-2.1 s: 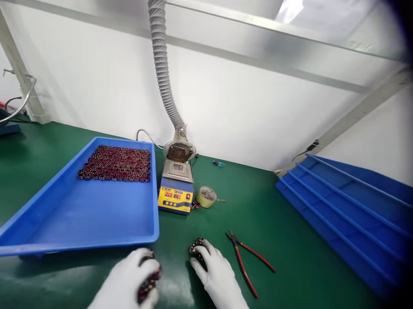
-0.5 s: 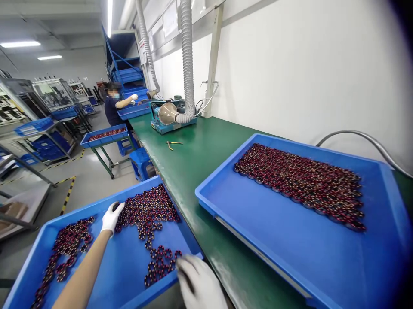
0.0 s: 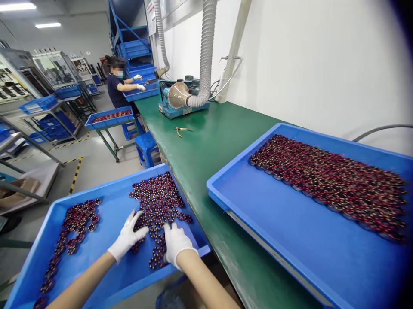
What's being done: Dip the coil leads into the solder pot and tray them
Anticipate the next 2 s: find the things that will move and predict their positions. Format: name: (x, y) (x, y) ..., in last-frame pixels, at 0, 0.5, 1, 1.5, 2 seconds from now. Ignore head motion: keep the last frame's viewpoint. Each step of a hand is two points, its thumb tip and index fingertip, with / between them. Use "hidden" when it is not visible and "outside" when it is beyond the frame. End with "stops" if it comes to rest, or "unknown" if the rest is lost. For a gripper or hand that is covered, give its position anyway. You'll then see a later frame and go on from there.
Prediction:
handful of red wire coils: hidden (147, 242) (145, 234) (143, 233) (143, 231)
left hand: (143, 228)/(140, 213) (147, 250)/(147, 228) (151, 239)/(146, 224) (148, 237)/(148, 227) (146, 234)/(146, 225)
right hand: (169, 263)/(166, 224) (167, 260)/(160, 224) (160, 253)/(158, 226) stops

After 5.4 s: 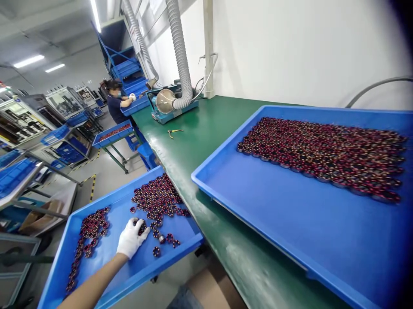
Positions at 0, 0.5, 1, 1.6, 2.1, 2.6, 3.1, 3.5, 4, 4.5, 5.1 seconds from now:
handful of red wire coils: (141, 227) (138, 220) (214, 241) outside hidden hidden hidden hidden hidden hidden hidden
left hand: (146, 227)/(142, 221) (145, 218)/(141, 217) (222, 247)/(219, 239) outside (144, 203)/(137, 197) (143, 194)/(141, 193) (151, 235)/(146, 216) (157, 236)/(149, 216) (157, 234)/(151, 215) (153, 225)/(148, 212) (150, 222)/(147, 210)

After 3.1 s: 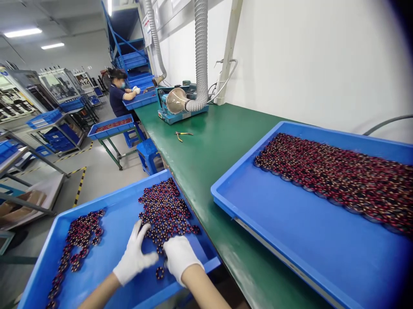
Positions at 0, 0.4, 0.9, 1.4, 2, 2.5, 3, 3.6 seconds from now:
left hand: (152, 249)/(148, 225) (158, 249)/(151, 225) (159, 247)/(153, 225) (154, 236)/(150, 221) (152, 232)/(149, 218) (152, 235)/(152, 226) stops
right hand: (168, 257)/(167, 252) (175, 241)/(171, 242) (173, 246)/(168, 233) (163, 241)/(163, 227) (163, 238)/(160, 237) (166, 237)/(162, 233) (165, 241)/(163, 243) (166, 240)/(163, 241)

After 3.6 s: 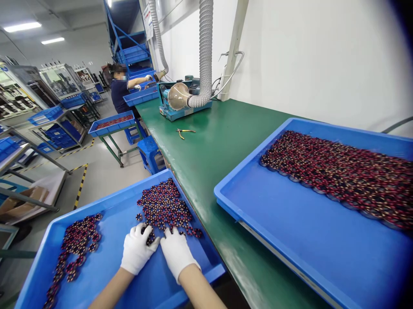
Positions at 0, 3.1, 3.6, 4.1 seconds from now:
left hand: (154, 236)/(150, 228) (151, 189)/(150, 189) (162, 215)/(162, 212) (160, 279)/(162, 240)

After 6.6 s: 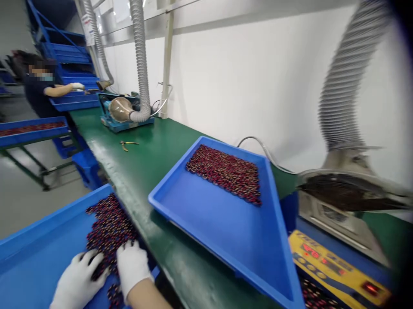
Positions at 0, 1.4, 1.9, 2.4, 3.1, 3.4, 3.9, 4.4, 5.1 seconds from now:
handful of red wire coils: (98, 266) hidden hidden outside outside outside outside hidden hidden
handful of red wire coils: (127, 251) (113, 261) (113, 263) outside outside outside outside hidden hidden
right hand: (125, 253)/(122, 250) (118, 275)/(116, 280) (125, 276)/(118, 272) outside outside outside outside outside (133, 277)/(126, 267)

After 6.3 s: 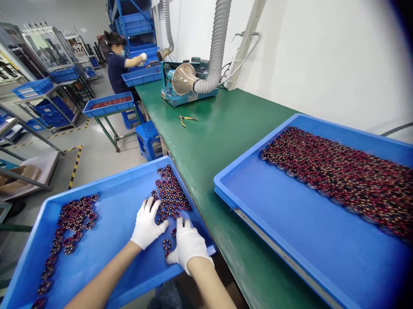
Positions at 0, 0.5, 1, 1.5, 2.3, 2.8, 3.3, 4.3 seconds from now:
handful of red wire coils: (157, 213) (158, 212) (157, 211) (156, 214) (154, 213) (154, 211) (139, 205) (130, 227)
handful of red wire coils: hidden (172, 225) (172, 220) (169, 221) (168, 223) (163, 220) (161, 219) (153, 219)
left hand: (164, 220)/(159, 201) (164, 220)/(159, 203) (161, 221)/(161, 203) (159, 217)/(159, 207) (158, 215)/(157, 204) (160, 210)/(157, 205) (140, 189)/(144, 193) (131, 209)/(136, 210)
right hand: (170, 266)/(180, 217) (173, 247)/(173, 216) (169, 245)/(165, 215) (168, 245)/(164, 218) (166, 247)/(164, 211) (163, 232)/(162, 212) (159, 228)/(157, 216) (156, 224)/(152, 212)

